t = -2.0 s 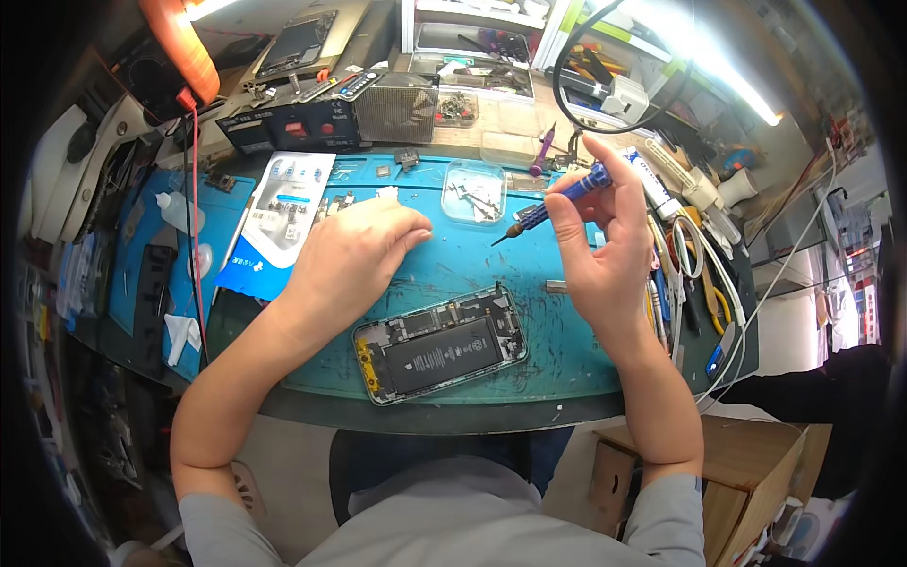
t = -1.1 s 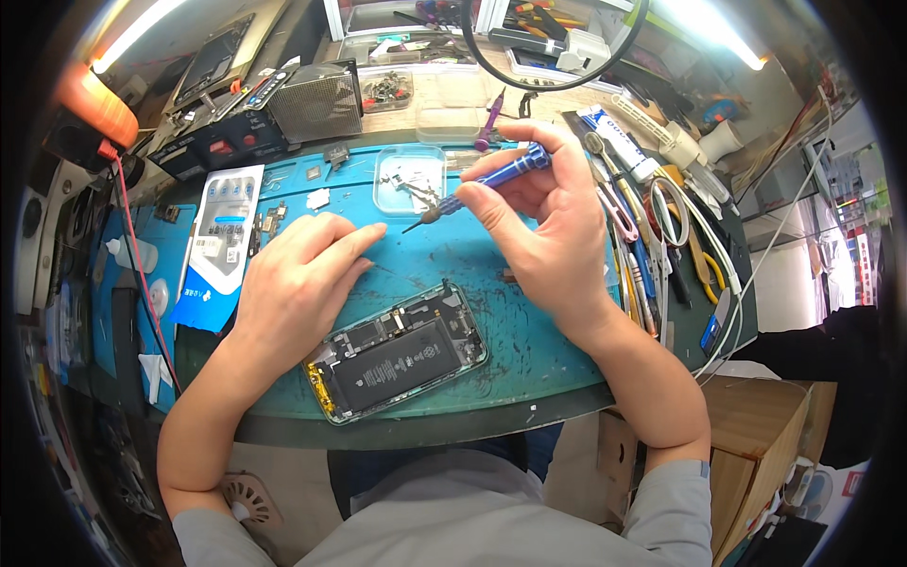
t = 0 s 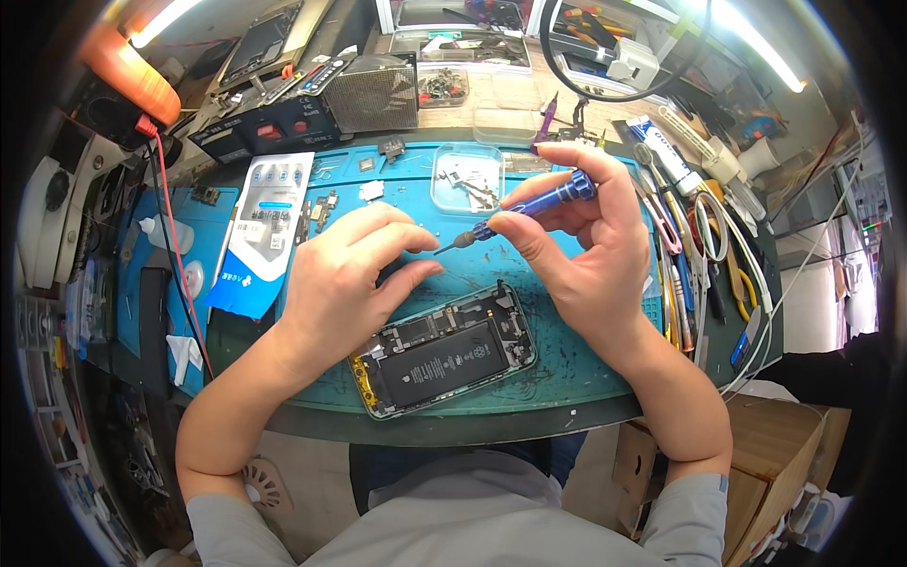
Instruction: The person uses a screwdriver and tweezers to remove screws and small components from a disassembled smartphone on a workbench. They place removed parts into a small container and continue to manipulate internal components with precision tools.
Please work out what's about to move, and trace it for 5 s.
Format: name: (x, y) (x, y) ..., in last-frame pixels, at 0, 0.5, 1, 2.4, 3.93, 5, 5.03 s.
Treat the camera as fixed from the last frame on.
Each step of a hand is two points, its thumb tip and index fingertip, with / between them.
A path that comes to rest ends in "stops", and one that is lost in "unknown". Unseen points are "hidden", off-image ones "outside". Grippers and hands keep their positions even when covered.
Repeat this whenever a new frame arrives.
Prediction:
blue precision screwdriver: (522, 213) (528, 210) (524, 226) hidden (608, 267) (586, 299) (586, 299)
opened smartphone: (444, 353) (444, 353) (444, 353) (444, 353) (453, 355) (464, 348) (464, 348)
left hand: (422, 266)/(423, 247) (421, 255)/(416, 246) (425, 262)/(421, 248) (437, 277)/(431, 264) (481, 313)/(490, 292) (499, 344)/(519, 326) (499, 344)/(518, 327)
right hand: (495, 221)/(536, 148) (489, 225)/(541, 155) (483, 245)/(533, 135) unknown

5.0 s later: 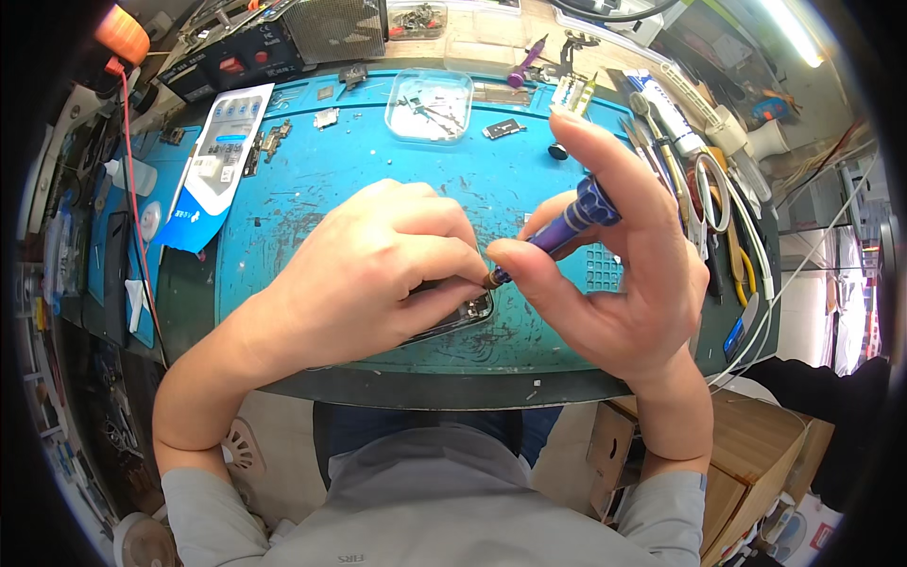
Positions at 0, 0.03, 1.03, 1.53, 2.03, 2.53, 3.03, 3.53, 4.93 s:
blue precision screwdriver: (553, 235) (553, 236) (523, 275) (523, 276) (517, 280) (512, 293) (513, 304) (505, 309) (604, 255)
opened smartphone: (418, 298) (418, 298) (413, 302) (412, 303) (409, 304) (410, 304) (410, 305) (408, 307) (358, 295)
left hand: (454, 294)/(477, 273) (454, 294)/(476, 274) (454, 301)/(459, 289) (456, 302)/(458, 288) (452, 300)/(458, 285) (450, 301)/(467, 284) (455, 300)/(469, 278) (455, 300)/(464, 278) (393, 387)/(398, 321)
right hand: (495, 256)/(558, 121) (494, 256)/(557, 121) (474, 309)/(496, 187) (474, 301)/(491, 179) (482, 296)/(493, 197) (471, 336)/(468, 221) (473, 324)/(459, 228) (485, 317)/(459, 224) (649, 255)/(663, 221)

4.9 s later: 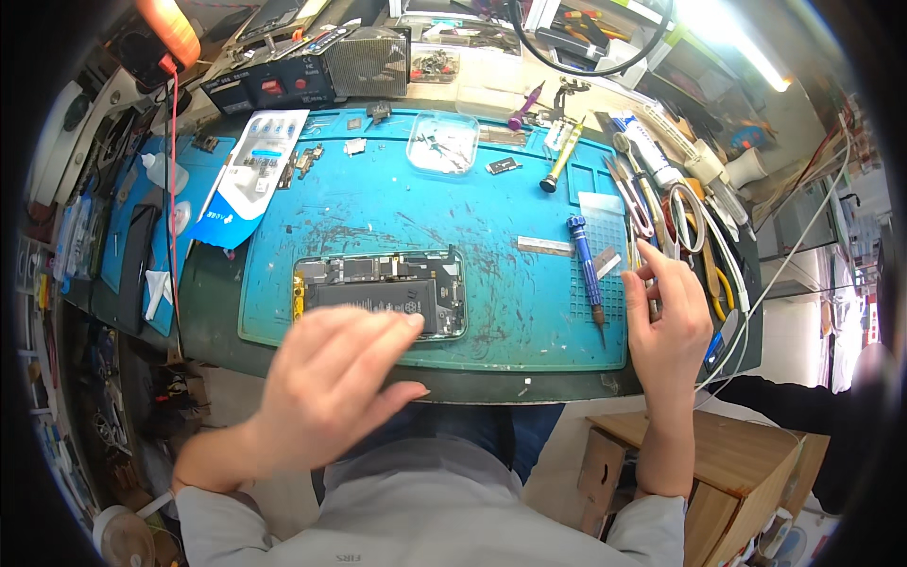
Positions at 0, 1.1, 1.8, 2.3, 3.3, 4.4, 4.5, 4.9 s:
left hand: (401, 382)/(413, 317) (414, 370)/(414, 312) (421, 368)/(421, 307) (423, 361)/(422, 293) (419, 356)/(429, 290) (423, 340)/(440, 275) (422, 342)/(443, 278) (420, 349)/(455, 292)
right hand: (629, 274)/(641, 244) (630, 281)/(641, 247) (633, 282)/(643, 250) (468, 344)/(477, 329) (483, 347)/(479, 330) (478, 339)/(482, 325) (487, 338)/(489, 323) (507, 359)/(480, 327)

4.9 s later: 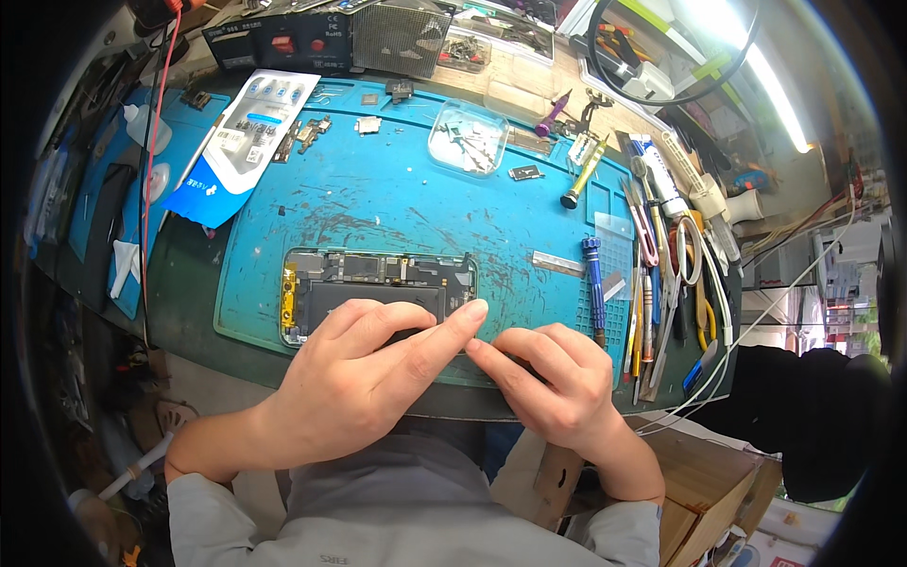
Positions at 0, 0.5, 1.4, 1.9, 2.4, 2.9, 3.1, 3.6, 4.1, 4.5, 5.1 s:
metal tweezers with yellow label: (658, 320) (658, 320) (658, 320) (650, 339) (577, 402) (543, 402) stops
left hand: (416, 359)/(467, 306) (419, 364)/(468, 305) (421, 356)/(468, 302) (417, 361)/(463, 301) (423, 357)/(473, 308) (428, 368)/(482, 311) stops
right hand: (504, 374)/(483, 341) (504, 378)/(480, 346) (632, 317)/(644, 323) (646, 305)/(652, 312) (546, 431)/(551, 404) (495, 408)/(496, 381) (490, 407)/(494, 385) stops

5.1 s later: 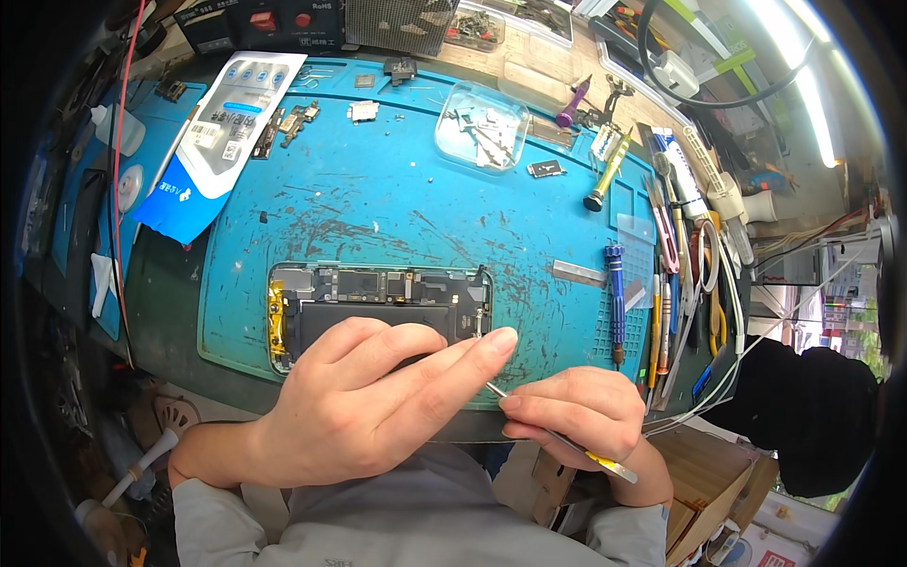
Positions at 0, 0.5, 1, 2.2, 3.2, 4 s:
metal tweezers with yellow label: (558, 435) (557, 434) (566, 430) (591, 368) (587, 369) (592, 376)
right hand: (498, 427)/(507, 407) (499, 425)/(505, 403) (504, 427)/(511, 401) (548, 380)/(530, 364) (530, 384)/(514, 364) (529, 390)/(518, 367)

